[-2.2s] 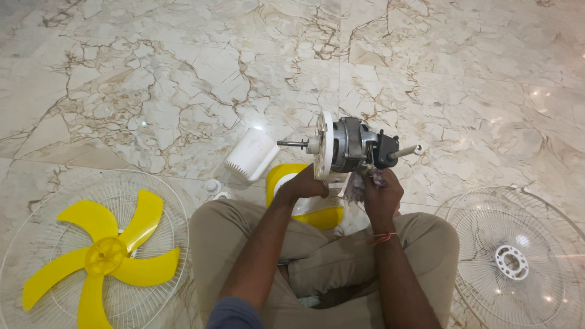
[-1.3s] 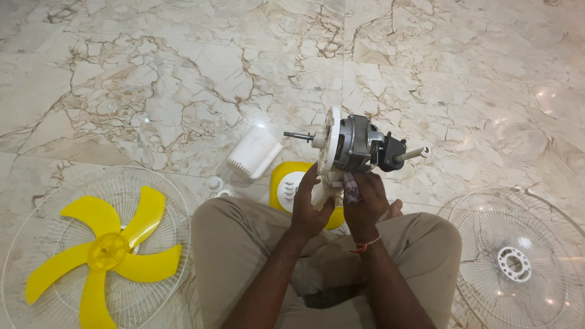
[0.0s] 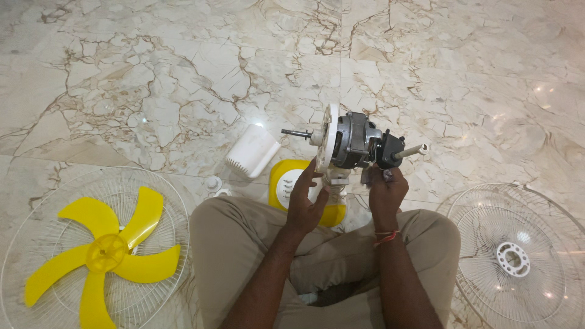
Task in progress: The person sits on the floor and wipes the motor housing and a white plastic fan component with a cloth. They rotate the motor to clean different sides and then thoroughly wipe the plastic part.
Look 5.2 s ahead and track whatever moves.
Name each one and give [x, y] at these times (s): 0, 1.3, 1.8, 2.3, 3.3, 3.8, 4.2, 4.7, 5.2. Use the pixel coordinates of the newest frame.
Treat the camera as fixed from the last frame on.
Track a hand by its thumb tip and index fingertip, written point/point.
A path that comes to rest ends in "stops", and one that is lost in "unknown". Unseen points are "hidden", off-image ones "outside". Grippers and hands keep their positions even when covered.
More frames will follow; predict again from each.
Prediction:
small purple-grey checked cloth: [373, 175] [360, 187] [360, 186] [358, 184] [351, 193] [347, 192] [346, 191] [348, 190] [359, 185]
left hand: [327, 189]/[315, 162] [330, 197]/[323, 175] [330, 199]/[323, 176] [331, 192]/[319, 169] [334, 190]/[325, 175] [331, 188]/[324, 176] [336, 190]/[324, 173] stops
right hand: [374, 166]/[373, 165] [356, 184]/[355, 171] [359, 183]/[357, 169] [360, 187]/[357, 171] [353, 183]/[352, 175] [341, 192]/[340, 189] [340, 190]/[345, 193] [342, 189]/[346, 188] [353, 178]/[356, 168]

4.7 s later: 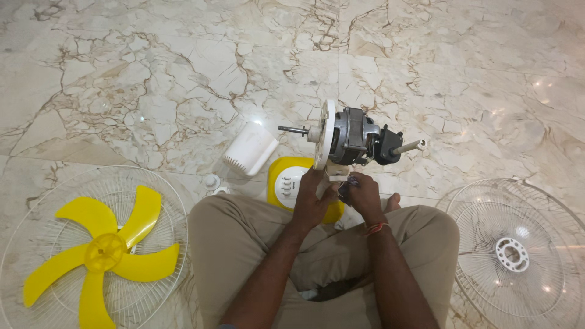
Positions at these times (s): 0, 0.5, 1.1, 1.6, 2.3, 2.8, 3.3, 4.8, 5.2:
small purple-grey checked cloth: [346, 186] [358, 181] [359, 180] [359, 174] [359, 174] [360, 173] [360, 173] [356, 178] [352, 186]
right hand: [341, 185]/[345, 184] [351, 174]/[354, 164] [352, 176]/[355, 165] [361, 179]/[356, 162] [361, 177]/[355, 162] [362, 178]/[356, 162] [362, 178]/[359, 161] [358, 182]/[354, 163] [350, 185]/[348, 167]

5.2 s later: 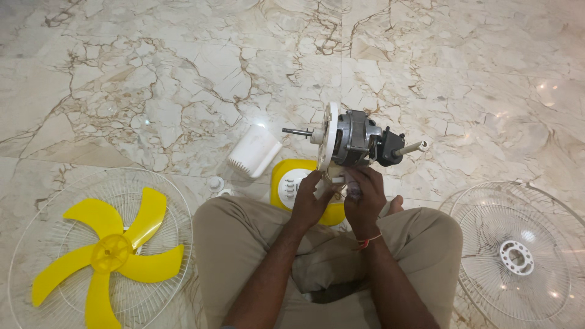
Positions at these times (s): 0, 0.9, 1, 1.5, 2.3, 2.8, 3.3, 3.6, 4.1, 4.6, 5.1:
table fan body with exposed motor and yellow base: [349, 146] [347, 145] [347, 145] [348, 145] [349, 144] [350, 144] [345, 137] [337, 138] [333, 141] [328, 142] [333, 145]
small purple-grey checked cloth: [354, 188] [363, 176] [365, 176] [380, 177] [385, 174] [377, 174] [379, 176] [340, 189] [338, 200] [335, 207] [344, 198]
left hand: [334, 189]/[320, 173] [335, 190]/[320, 172] [335, 189]/[320, 172] [335, 189]/[321, 173] [334, 189]/[321, 173] [355, 184]/[327, 160] [352, 170]/[344, 159] [341, 175]/[336, 161] [337, 179]/[332, 164] [338, 178]/[325, 162] [328, 191]/[328, 168]
right hand: [352, 187]/[350, 169] [361, 171]/[360, 166] [371, 168]/[365, 164] [389, 162]/[399, 141] [387, 165]/[404, 136] [384, 166]/[387, 159] [387, 165]/[385, 165] [335, 188]/[341, 185] [342, 191]/[344, 189] [335, 190]/[336, 191] [341, 189]/[344, 180]

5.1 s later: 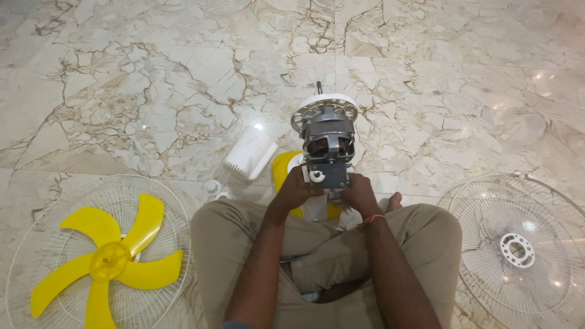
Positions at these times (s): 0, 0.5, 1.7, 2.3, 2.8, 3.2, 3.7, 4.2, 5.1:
small purple-grey checked cloth: [340, 198] [340, 183] [344, 192] [348, 189] [348, 189] [346, 187] [343, 192] [352, 186] [350, 189]
left hand: [324, 193]/[323, 169] [326, 196]/[312, 165] [308, 179]/[304, 161] [306, 176]/[314, 178] stops
right hand: [336, 190]/[340, 181] [336, 178]/[336, 176] [336, 188]/[339, 172] [343, 188]/[341, 177] [339, 183]/[338, 176] [338, 183]/[338, 174] [342, 190]/[343, 176] stops

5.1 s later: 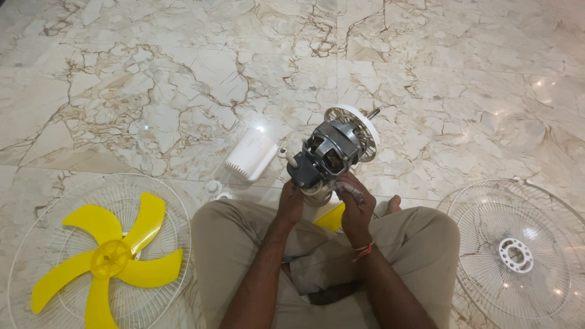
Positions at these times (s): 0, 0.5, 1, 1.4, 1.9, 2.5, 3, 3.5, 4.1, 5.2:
small purple-grey checked cloth: [350, 191] [330, 205] [324, 211] [324, 210] [317, 212] [319, 211] [331, 223] [331, 220] [355, 205] [352, 195]
left hand: [306, 180]/[314, 178] [306, 181]/[314, 179] [303, 206]/[312, 196] [314, 206]/[311, 200] [317, 219]/[318, 204] [314, 216]/[319, 208] [318, 222]/[320, 208] [312, 224]/[321, 219] [298, 187]/[284, 168] [326, 196]/[310, 180]
right hand: [343, 190]/[340, 179] [327, 200]/[323, 190] [334, 202]/[328, 197] [338, 205]/[343, 193] [334, 219]/[334, 210] [324, 239]/[326, 233] [334, 224]/[335, 215] [343, 216]/[337, 215] [351, 208]/[357, 200] [339, 191]/[347, 181]

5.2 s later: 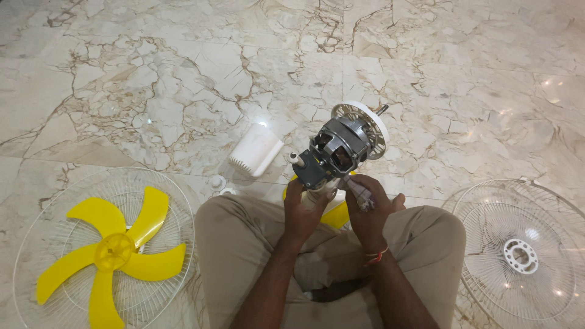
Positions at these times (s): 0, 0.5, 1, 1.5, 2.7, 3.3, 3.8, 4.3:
small purple-grey checked cloth: [358, 193] [354, 200] [360, 198] [364, 198] [350, 208] [333, 211] [321, 216] [309, 197]
left hand: [332, 193]/[316, 177] [332, 195]/[315, 177] [331, 195]/[315, 180] [330, 195]/[314, 176] [318, 192]/[312, 176] [320, 208]/[316, 201] [323, 207]/[320, 201] [323, 194]/[314, 186]
right hand: [345, 189]/[353, 179] [341, 193]/[347, 179] [343, 191]/[348, 181] [346, 191]/[353, 182] [335, 199]/[342, 192] [335, 212]/[338, 201] [328, 211]/[329, 204] [336, 189]/[340, 175]

